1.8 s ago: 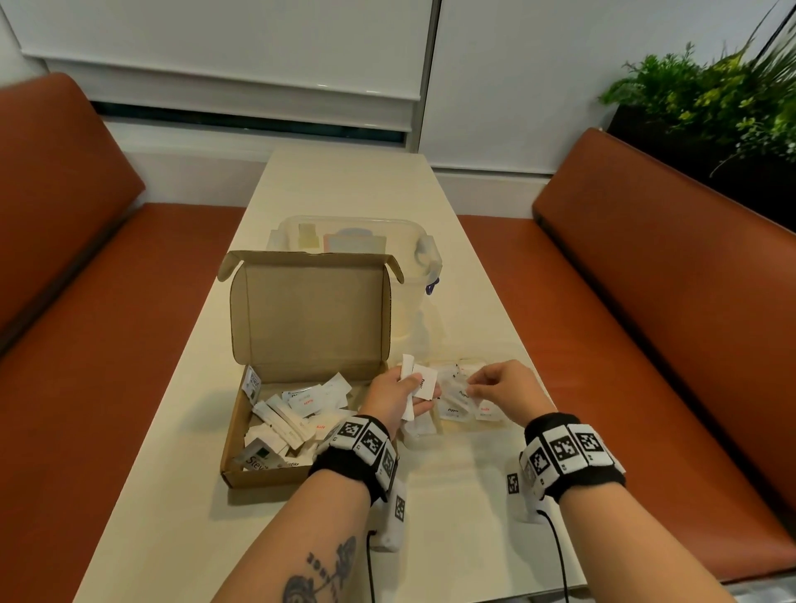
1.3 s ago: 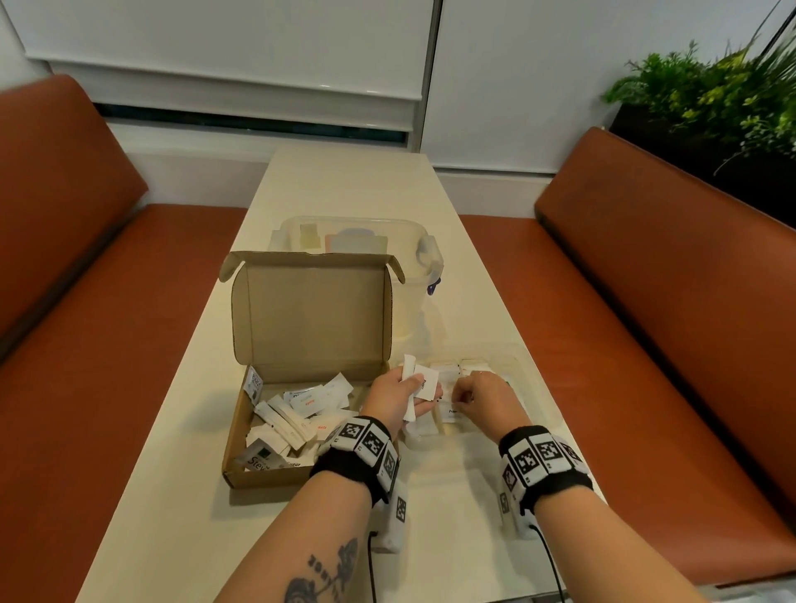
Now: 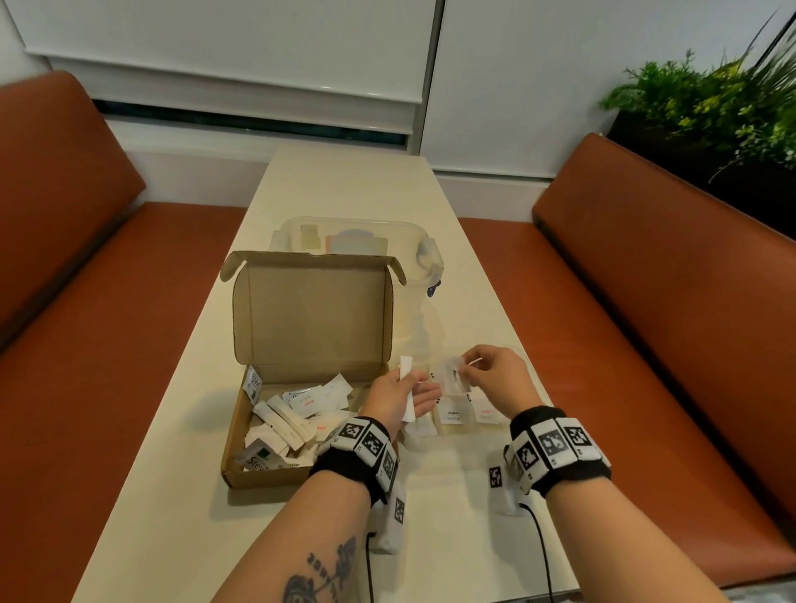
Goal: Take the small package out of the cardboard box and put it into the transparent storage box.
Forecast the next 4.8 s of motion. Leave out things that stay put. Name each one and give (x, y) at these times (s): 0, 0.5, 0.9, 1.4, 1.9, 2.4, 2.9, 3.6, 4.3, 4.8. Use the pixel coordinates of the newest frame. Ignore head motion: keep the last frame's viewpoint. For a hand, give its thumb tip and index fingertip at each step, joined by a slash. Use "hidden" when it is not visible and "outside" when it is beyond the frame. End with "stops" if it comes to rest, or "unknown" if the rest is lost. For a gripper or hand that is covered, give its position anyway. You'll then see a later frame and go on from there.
small white square packet: (451, 375) (446, 393) (447, 404) (448, 405) hidden hidden hidden hidden hidden hidden
white stick packet: (407, 387) (408, 387) (408, 387) (407, 387) (407, 385) (400, 372) (419, 367) (419, 395) (411, 397) (411, 397)
left hand: (420, 370)/(429, 375) (421, 372)/(429, 376) (420, 372)/(430, 374) (420, 373)/(429, 375) (415, 373)/(429, 378) (404, 366)/(414, 378) (346, 358)/(355, 366) (238, 400)/(230, 389) (244, 397)/(233, 389) (243, 398)/(236, 387)
right hand: (462, 368)/(460, 368) (453, 398)/(441, 396) (462, 404)/(460, 401) (462, 400)/(461, 398) (426, 387)/(436, 393) (403, 393)/(410, 390) (424, 384)/(429, 379) (424, 397)/(434, 394) (420, 407)/(415, 388) (420, 411)/(410, 390)

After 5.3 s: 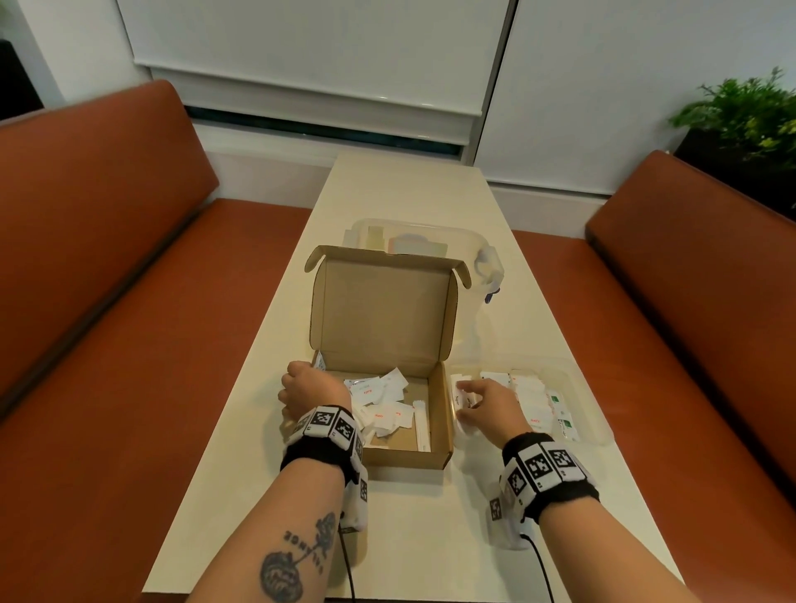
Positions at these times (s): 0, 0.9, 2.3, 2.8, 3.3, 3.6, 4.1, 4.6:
bunch of white packets: (377, 397) (362, 394) (382, 350) (365, 350) (339, 344) (375, 352) (395, 355) (477, 376)
small white sachet: hidden hidden hidden hidden (414, 382) (423, 360) (433, 372) (508, 385)
left hand: (311, 379)/(304, 369) (305, 381)/(305, 368) (356, 328)/(353, 344) (371, 345)/(375, 348) (346, 345)/(343, 340) (378, 350)/(391, 351) (402, 357)/(404, 351) (468, 375)/(471, 364)
right hand: (458, 411)/(458, 381) (369, 405)/(394, 391) (388, 367)/(409, 373) (374, 398)/(378, 368) (408, 396)/(409, 381) (412, 372)/(416, 362) (433, 365)/(426, 368) (520, 393)/(516, 385)

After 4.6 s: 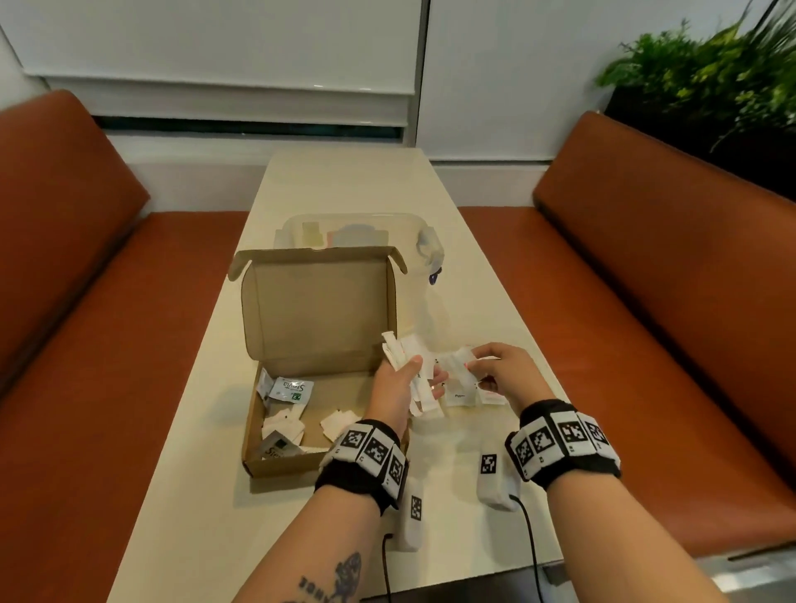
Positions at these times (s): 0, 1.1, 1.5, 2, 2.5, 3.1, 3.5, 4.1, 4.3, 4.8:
bunch of white packets: (412, 363) (446, 373) (446, 372) (447, 373) (446, 370) (426, 355) (404, 350) (366, 351) (372, 350) (387, 354)
small white sachet: (458, 364) (493, 390) (489, 393) (488, 391) (491, 391) hidden hidden hidden hidden hidden
white stick packet: hidden hidden hidden hidden hidden (451, 369) (458, 365) (419, 381) stops
left hand: (417, 360)/(420, 349) (450, 368)/(448, 357) (451, 371)/(451, 358) (451, 372)/(450, 360) (453, 370)/(452, 362) (427, 351)/(433, 345) (405, 351)/(405, 340) (367, 355)/(368, 348) (374, 356)/(375, 349) (388, 359)/(388, 353)
right hand: (470, 370)/(466, 363) (504, 373)/(491, 374) (501, 390)/(496, 386) (500, 390)/(502, 384) (485, 373)/(495, 376) (452, 386)/(460, 372) (461, 377)/(467, 372) (417, 388)/(416, 369) (429, 381)/(424, 358) (430, 393)/(423, 375)

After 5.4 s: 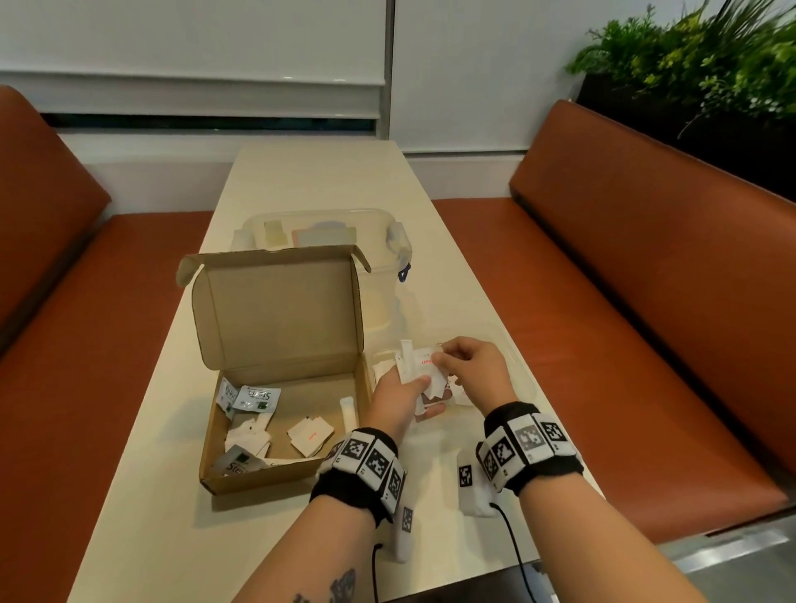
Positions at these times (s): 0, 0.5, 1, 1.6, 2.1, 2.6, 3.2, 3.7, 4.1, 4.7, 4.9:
white sachet with red print: (430, 364) (478, 370) (464, 386) (459, 387) (459, 388) hidden hidden hidden hidden hidden hidden
white sachet with red print: hidden hidden hidden hidden hidden (420, 364) (461, 367) (464, 393) (462, 394) (459, 390) (464, 398)
left hand: (424, 380)/(432, 363) (409, 373)/(412, 358) (411, 373)/(417, 359) stops
right hand: (436, 356)/(437, 358) (483, 363)/(471, 353) (468, 384)/(464, 377) (472, 386)/(467, 381) (469, 392)/(463, 384) (424, 364)/(425, 359) (469, 363)/(474, 337) (477, 386)/(481, 384) (466, 385)/(471, 386) (466, 386)/(469, 379) (439, 350)/(439, 356)

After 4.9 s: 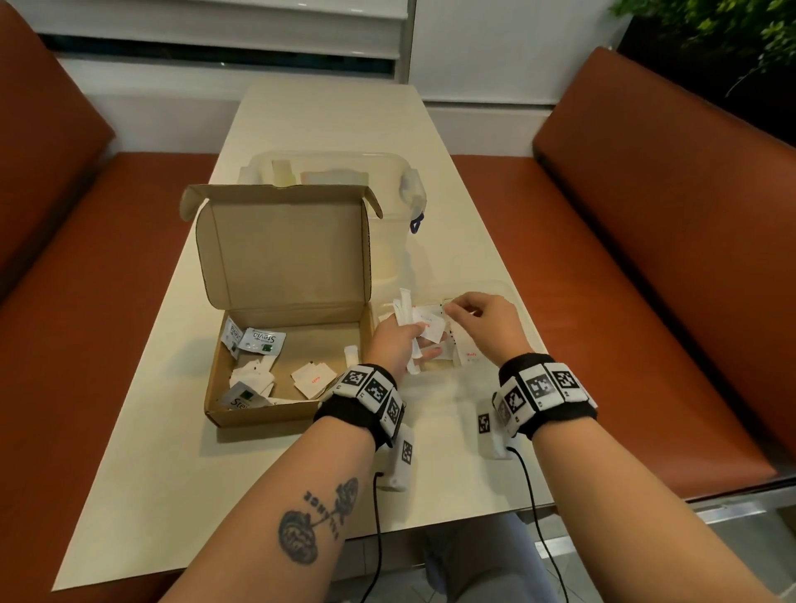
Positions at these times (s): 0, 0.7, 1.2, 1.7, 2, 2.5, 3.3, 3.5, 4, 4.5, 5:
small white sachet: hidden (445, 322) (477, 340) (467, 344) (467, 345) hidden hidden hidden hidden hidden hidden
white stick packet: hidden hidden hidden hidden hidden (426, 330) (420, 317) (414, 311) (395, 336) hidden hidden
white stick packet: hidden hidden hidden hidden hidden hidden (352, 305) (347, 304) (332, 300) (363, 327) (392, 320)
left hand: (421, 329)/(427, 315) (438, 332)/(438, 318) (432, 328)/(430, 320) (433, 329)/(432, 321) (430, 327)/(434, 324) (426, 328)/(442, 320) (365, 312)/(378, 305) (359, 309)/(372, 304) (343, 297)/(360, 302) (337, 294)/(374, 293) (395, 303)/(394, 318)
right hand: (448, 304)/(447, 310) (451, 322)/(447, 305) (487, 341)/(484, 333) (478, 352)/(482, 348) (476, 354)/(483, 345) (422, 304)/(421, 313) (419, 300)/(411, 308) (412, 306)/(407, 306) (401, 329)/(401, 331) (363, 314)/(368, 321) (397, 324)/(403, 326)

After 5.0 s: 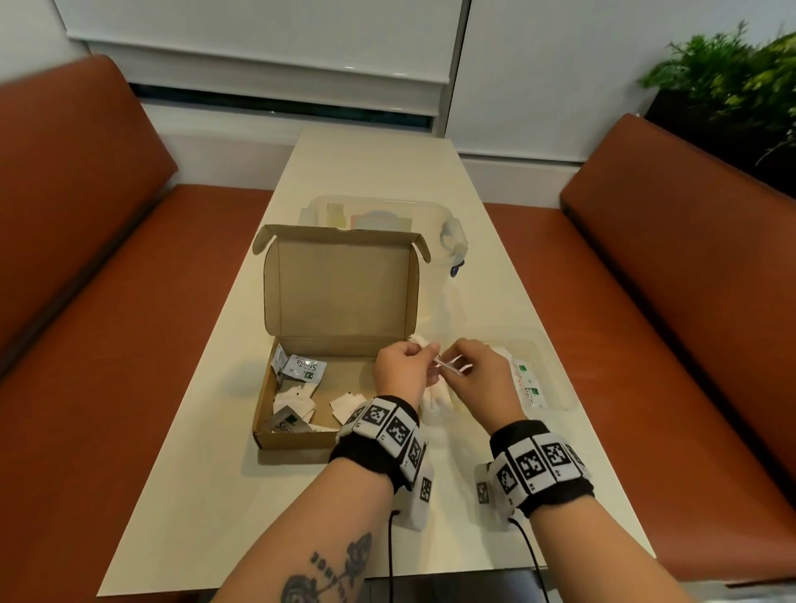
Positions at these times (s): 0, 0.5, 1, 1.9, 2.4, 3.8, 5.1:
white stick packet: (434, 358) (441, 364) (426, 369) (430, 376) stops
white stick packet: hidden hidden hidden hidden hidden (467, 316) (442, 372)
stack of white sachets: (295, 402) (295, 402) (295, 402) hidden hidden (379, 351) (388, 355)
left hand: (436, 342)/(435, 356) (406, 336)/(410, 339) (375, 337)/(383, 340) (303, 400)/(307, 380) (310, 408)/(309, 398) (383, 346)/(381, 336) (388, 346)/(385, 335)
right hand: (438, 363)/(443, 365) (443, 363)/(448, 356) (424, 376)/(428, 370) (359, 392)/(357, 397) (361, 398)/(359, 402) (467, 316)/(481, 303) (461, 370)/(450, 372)

